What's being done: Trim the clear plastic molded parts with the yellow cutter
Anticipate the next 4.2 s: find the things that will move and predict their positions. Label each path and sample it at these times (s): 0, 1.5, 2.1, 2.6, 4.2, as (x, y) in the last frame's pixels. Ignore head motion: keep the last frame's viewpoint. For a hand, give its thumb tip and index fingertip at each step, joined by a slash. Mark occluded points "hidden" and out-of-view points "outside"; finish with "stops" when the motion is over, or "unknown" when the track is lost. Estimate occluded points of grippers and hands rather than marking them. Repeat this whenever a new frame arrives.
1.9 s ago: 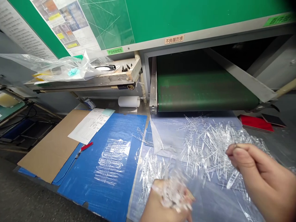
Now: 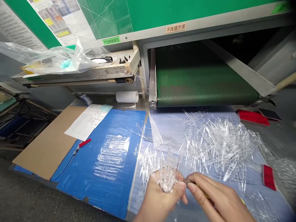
yellow and black cutter: (205, 196) (208, 118) (200, 153) (201, 166) (203, 174)
bundle of clear plastic parts: (168, 173) (161, 167) (159, 155) (171, 164) (169, 164)
clear plastic molded part: hidden hidden (188, 162) (189, 175) hidden
left hand: (187, 181)/(183, 184) (172, 172)/(171, 174) (174, 156)/(175, 161) (192, 170)/(192, 174) (184, 167)/(185, 174)
right hand: (190, 187)/(194, 202) (187, 114)/(188, 111) (184, 136)/(192, 144) (182, 149)/(189, 156) (192, 170)/(191, 180)

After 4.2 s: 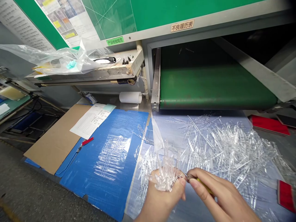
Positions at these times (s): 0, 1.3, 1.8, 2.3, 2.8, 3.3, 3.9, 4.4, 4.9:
yellow and black cutter: (203, 187) (217, 187) (269, 207) (221, 127) (207, 171) (225, 171) (200, 197) (192, 196) (201, 182)
bundle of clear plastic parts: (167, 173) (179, 177) (170, 165) (165, 163) (175, 167) (155, 159) (164, 159) (159, 158) (163, 163)
clear plastic molded part: hidden hidden hidden hidden (193, 188) (184, 158) (178, 159) (175, 169) hidden
left hand: (183, 177)/(183, 186) (201, 184)/(197, 192) (186, 174)/(183, 177) (182, 169)/(179, 173) (196, 177)/(197, 179) (171, 157)/(169, 160) (181, 162)/(177, 161) (176, 160)/(175, 159) (180, 166)/(178, 167)
right hand: (192, 182)/(191, 192) (198, 174)/(203, 192) (246, 193)/(249, 200) (208, 124)/(209, 126) (183, 153)/(193, 162) (206, 154)/(209, 158) (177, 177)/(189, 197) (174, 185)/(186, 204) (187, 175)/(185, 183)

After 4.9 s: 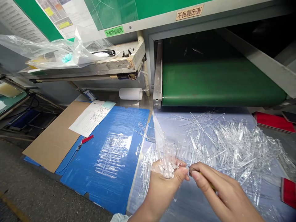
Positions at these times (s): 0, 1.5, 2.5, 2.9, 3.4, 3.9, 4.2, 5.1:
yellow and black cutter: (208, 183) (246, 187) (275, 154) (244, 172) (258, 170) (239, 195) (233, 190) (215, 183)
bundle of clear plastic parts: (167, 163) (179, 168) (182, 171) (190, 171) (158, 151) (168, 154) (169, 154) (177, 164)
clear plastic molded part: hidden hidden hidden (218, 193) (199, 149) (186, 155) (185, 158) hidden
left hand: (186, 166)/(183, 167) (201, 178)/(193, 178) (204, 183)/(196, 186) (218, 185)/(217, 188) (180, 155)/(180, 160) (185, 157)/(186, 162) (187, 161)/(186, 160) (198, 171)/(195, 180)
right hand: (193, 175)/(191, 183) (220, 171)/(232, 187) (258, 148)/(268, 155) (220, 155)/(228, 166) (229, 150)/(229, 157) (210, 178)/(217, 188) (208, 175)/(223, 191) (201, 180)/(203, 193)

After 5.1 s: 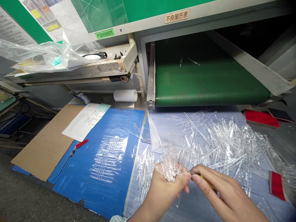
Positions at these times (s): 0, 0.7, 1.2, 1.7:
yellow and black cutter: (207, 182) (206, 179) (217, 171) (258, 206)
bundle of clear plastic parts: (171, 165) (173, 175) (172, 169) (168, 163)
left hand: (190, 171)/(188, 180) (188, 174)/(184, 186) (191, 177)/(186, 187) (186, 169)/(178, 175)
right hand: (193, 179)/(196, 193) (191, 175)/(191, 187) (198, 165)/(199, 172) (242, 197)/(244, 204)

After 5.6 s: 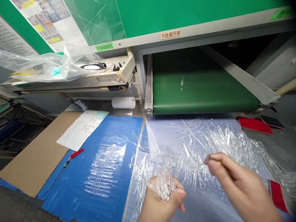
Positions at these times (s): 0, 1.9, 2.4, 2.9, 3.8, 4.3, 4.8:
yellow and black cutter: (219, 163) hidden (200, 194) (192, 149) (187, 120) (215, 146) hidden
bundle of clear plastic parts: (165, 182) (179, 194) (161, 180) (162, 181) (162, 172) (156, 165) (158, 167)
left hand: (188, 189)/(182, 194) (196, 214)/(199, 217) (185, 187)/(179, 186) (184, 185)/(178, 190) (172, 176)/(174, 176) (172, 170)/(171, 171) (176, 170)/(178, 170)

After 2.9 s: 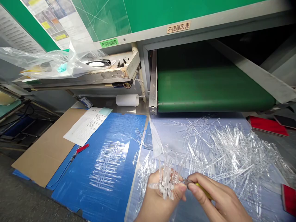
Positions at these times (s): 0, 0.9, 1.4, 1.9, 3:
yellow and black cutter: (197, 148) (192, 119) (223, 145) hidden (199, 178)
bundle of clear plastic parts: (166, 179) (165, 170) (159, 163) (162, 164) (163, 169)
left hand: (189, 184)/(183, 188) (176, 175)/(178, 175) (176, 169)/(175, 169) (180, 169)/(182, 169) (181, 172)/(179, 172)

